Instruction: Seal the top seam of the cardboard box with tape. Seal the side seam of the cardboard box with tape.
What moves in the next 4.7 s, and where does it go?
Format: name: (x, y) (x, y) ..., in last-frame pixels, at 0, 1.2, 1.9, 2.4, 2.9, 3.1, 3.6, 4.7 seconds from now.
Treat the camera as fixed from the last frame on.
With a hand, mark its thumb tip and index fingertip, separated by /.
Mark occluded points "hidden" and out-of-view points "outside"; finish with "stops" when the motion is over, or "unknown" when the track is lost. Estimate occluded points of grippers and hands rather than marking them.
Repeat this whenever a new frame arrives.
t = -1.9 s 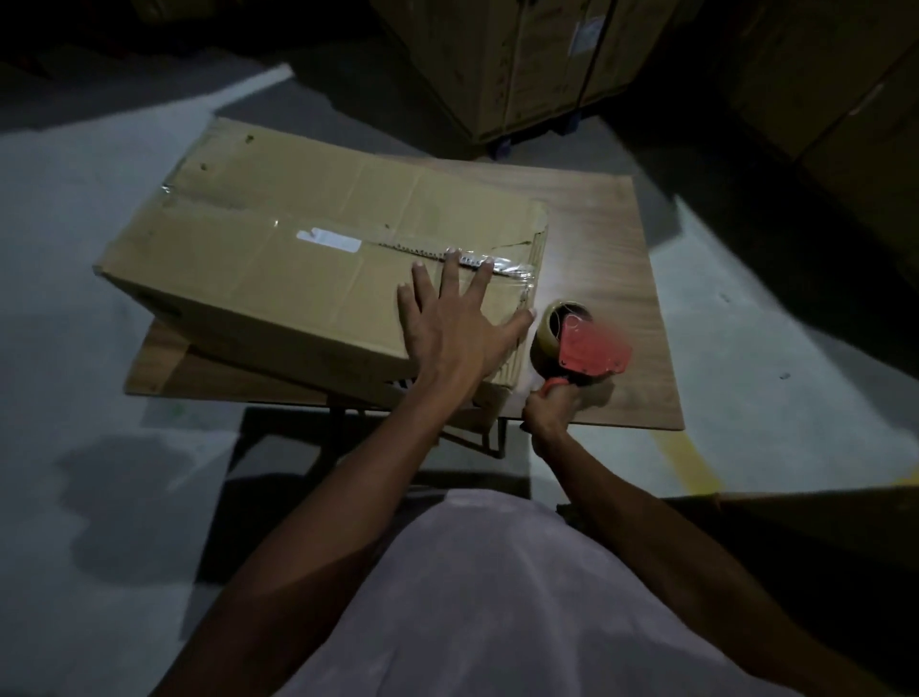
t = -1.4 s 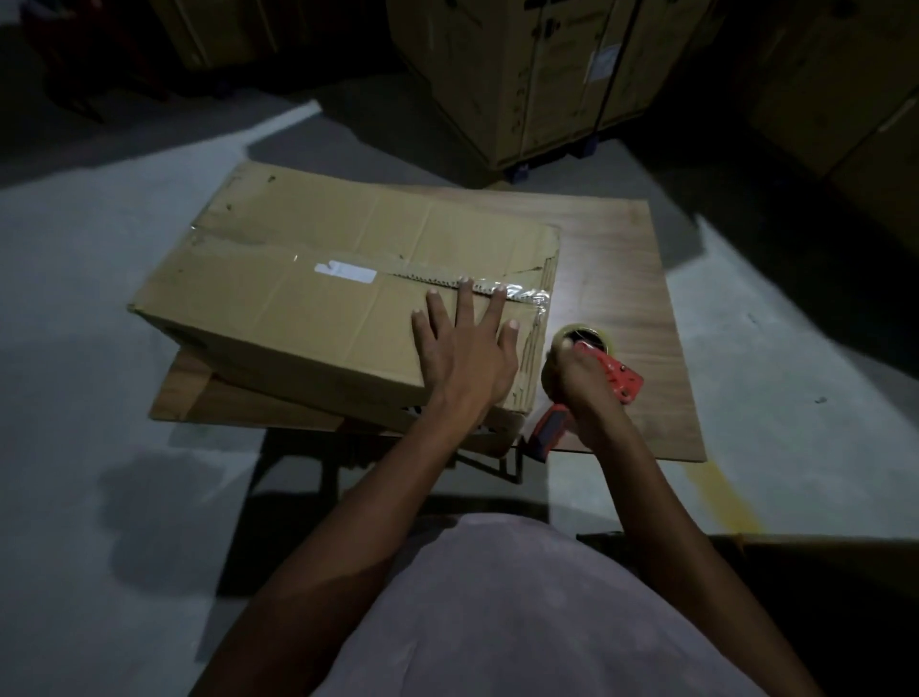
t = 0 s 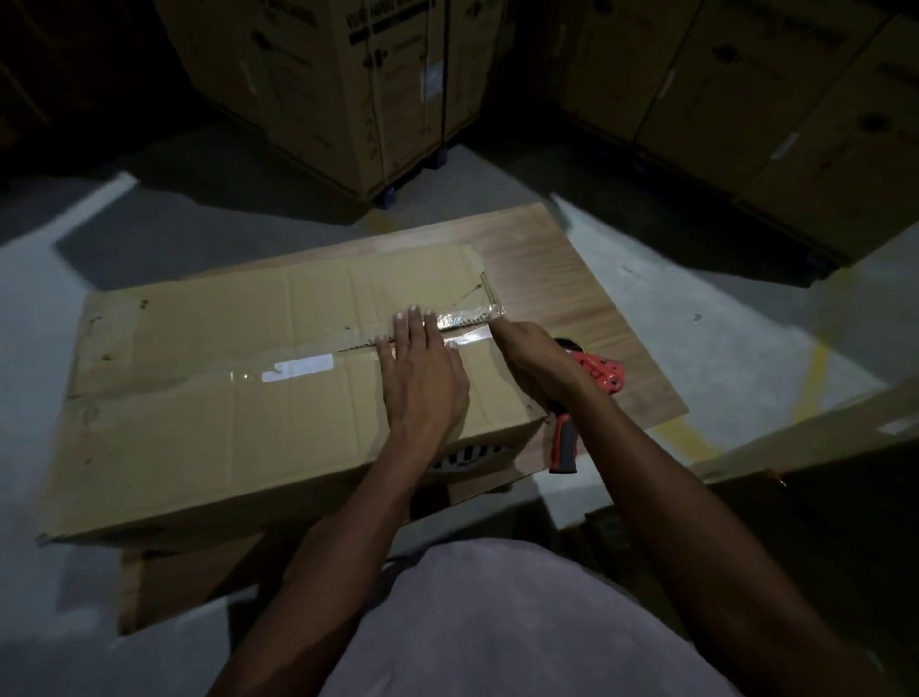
long brown cardboard box with white label: (294, 388) (306, 382) (312, 381) (325, 378) (295, 382) (288, 383) (283, 384) (301, 391)
left hand: (449, 346)/(428, 312) (248, 364)/(245, 347) (160, 373)/(125, 366) (146, 375)/(86, 407) (55, 369)/(79, 417) (84, 368)/(83, 404) (97, 389)/(93, 375) (473, 424)/(469, 435)
right hand: (491, 313)/(489, 352) (412, 363)/(408, 320) (336, 379)/(343, 334) (293, 369)/(334, 335) (144, 413)/(188, 359) (150, 412)/(190, 357) (148, 410)/(190, 358) (598, 400)/(581, 393)

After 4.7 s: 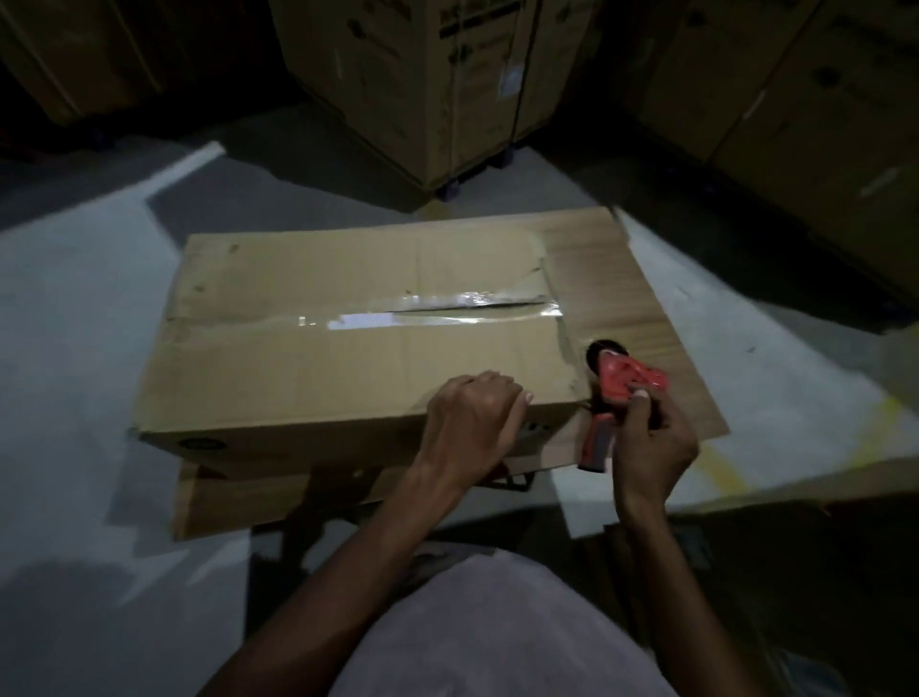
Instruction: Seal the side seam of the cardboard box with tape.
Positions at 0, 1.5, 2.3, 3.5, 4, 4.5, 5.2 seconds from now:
red tape dispenser with clear tape roll: (623, 379) (660, 321) (662, 287) (678, 293) (673, 286) (631, 235) (623, 223)
left hand: (515, 394)/(509, 406) (597, 370)/(596, 356) (566, 215)/(602, 277) (604, 269)/(597, 286) (605, 265)/(591, 277) (551, 228)/(558, 231) (562, 183)/(544, 187)
right hand: (640, 394)/(624, 385) (624, 370)/(634, 368) (636, 342)/(645, 364) (641, 352)/(660, 362) (642, 342)/(659, 352) (628, 307)/(633, 312) (610, 290)/(618, 300)

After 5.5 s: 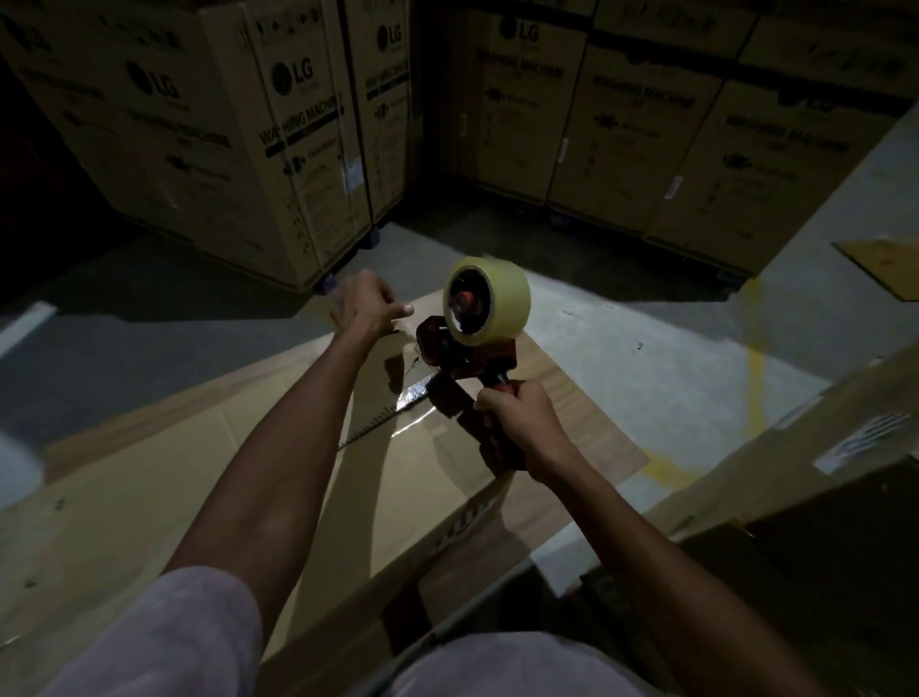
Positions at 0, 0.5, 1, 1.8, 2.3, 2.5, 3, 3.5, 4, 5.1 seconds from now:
red tape dispenser with clear tape roll: (477, 331) (462, 338) (461, 339) (470, 334) (489, 362) (493, 363) (493, 362) (499, 374) (513, 395) (532, 405)
left hand: (414, 308)/(399, 312) (413, 312)/(399, 318) (411, 316)/(397, 316) (407, 326)/(401, 323) (414, 332)/(405, 324) (415, 341)/(411, 334) (423, 356)/(416, 359) (423, 358)/(418, 362) (427, 360)/(408, 364) (440, 380)/(432, 373)
right hand: (477, 401)/(487, 416) (468, 400)/(480, 417) (467, 399)/(474, 415) (480, 396)/(480, 408) (500, 428)/(505, 443) (499, 427)/(507, 444) (499, 425)/(507, 442) (511, 444)/(521, 455) (520, 462)/(527, 474) (544, 480)/(555, 495)

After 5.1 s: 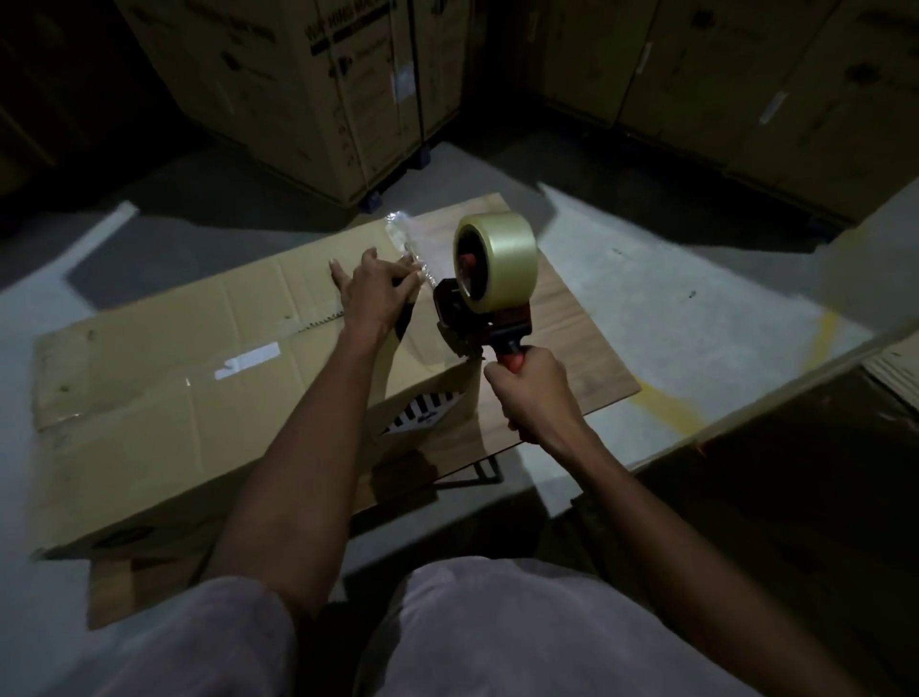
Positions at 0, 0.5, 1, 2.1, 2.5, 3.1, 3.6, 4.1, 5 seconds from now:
red tape dispenser with clear tape roll: (488, 295) (481, 306) (479, 305) (515, 325) (513, 337) (523, 366) (532, 363) (551, 381) (515, 384)
left hand: (417, 272)/(414, 266) (419, 299)/(421, 295) (426, 287)/(418, 287) (440, 303)/(430, 299) (444, 304)/(436, 304) (464, 324)/(452, 310) (462, 330)/(455, 317) (472, 335)/(454, 317) (456, 335)/(456, 332)
right hand: (490, 367)/(500, 382) (476, 374)/(489, 387) (490, 379)/(503, 392) (517, 404)/(528, 414) (522, 413)/(528, 419) (517, 439)/(526, 447) (530, 438)/(548, 446) (549, 458)/(565, 469) (538, 453)/(544, 456)

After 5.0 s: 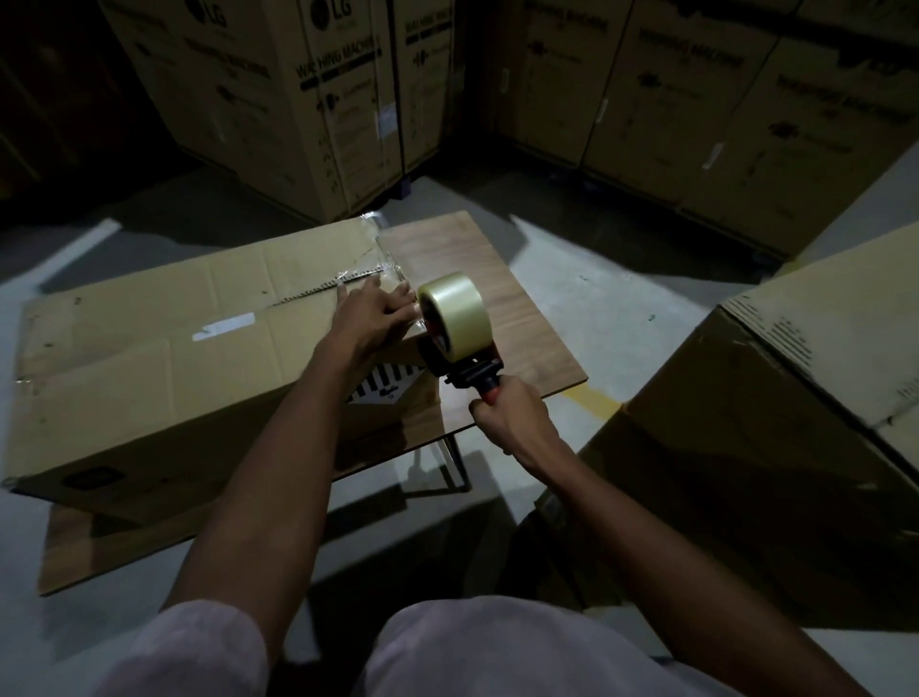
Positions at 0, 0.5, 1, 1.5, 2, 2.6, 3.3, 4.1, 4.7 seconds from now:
red tape dispenser with clear tape roll: (459, 341) (454, 353) (496, 380) (489, 351) (498, 321) (484, 313) stops
left hand: (414, 308)/(414, 308) (408, 306)/(407, 303) (437, 332)/(410, 290) (442, 332)/(408, 289) (446, 327)/(407, 289) (443, 330)/(405, 291) (437, 344)/(409, 287) (425, 353)/(408, 286) (376, 256)/(372, 282)
right hand: (481, 407)/(486, 410) (487, 415)/(494, 410) (498, 446)/(504, 450) (480, 400)/(486, 405) (477, 375)/(505, 367) (464, 377)/(487, 360) (446, 333)/(428, 351) (433, 346)/(434, 342) (420, 311)/(433, 326)

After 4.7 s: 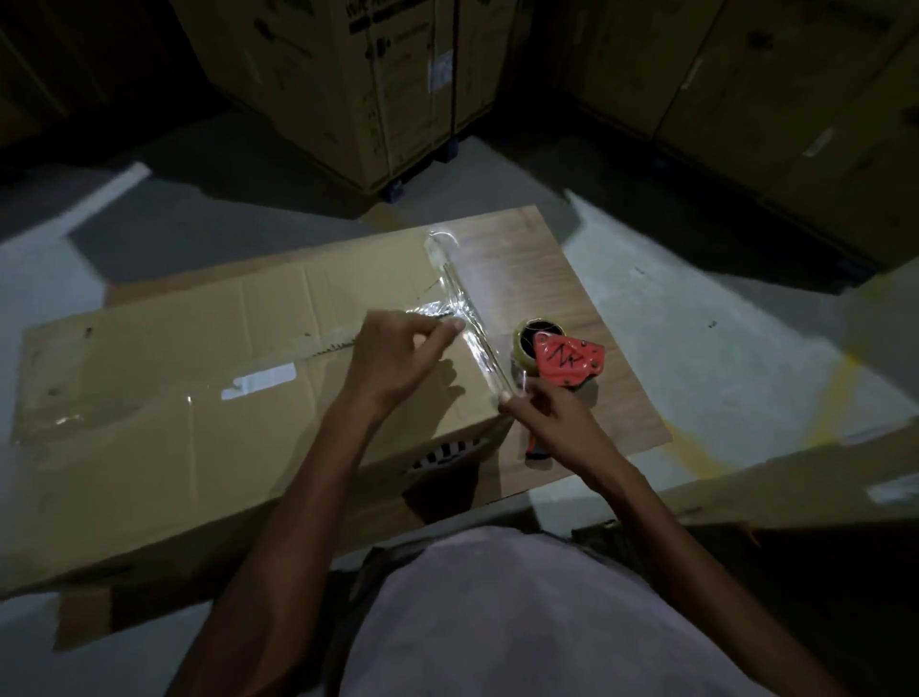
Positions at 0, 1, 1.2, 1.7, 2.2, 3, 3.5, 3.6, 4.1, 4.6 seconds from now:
left hand: (455, 318)/(445, 344) (418, 285)/(403, 256) (419, 284)/(403, 257) (419, 282)/(404, 255) (419, 284)/(405, 251) (415, 283)/(406, 258) stops
right hand: (503, 387)/(508, 390) (439, 263)/(488, 254) (425, 232)/(479, 226) (431, 226)/(462, 196) (456, 230)/(430, 252) (512, 344)/(508, 346) (532, 372)/(518, 364) (530, 398)/(522, 367) (516, 405)/(517, 358) (505, 374)/(504, 359)

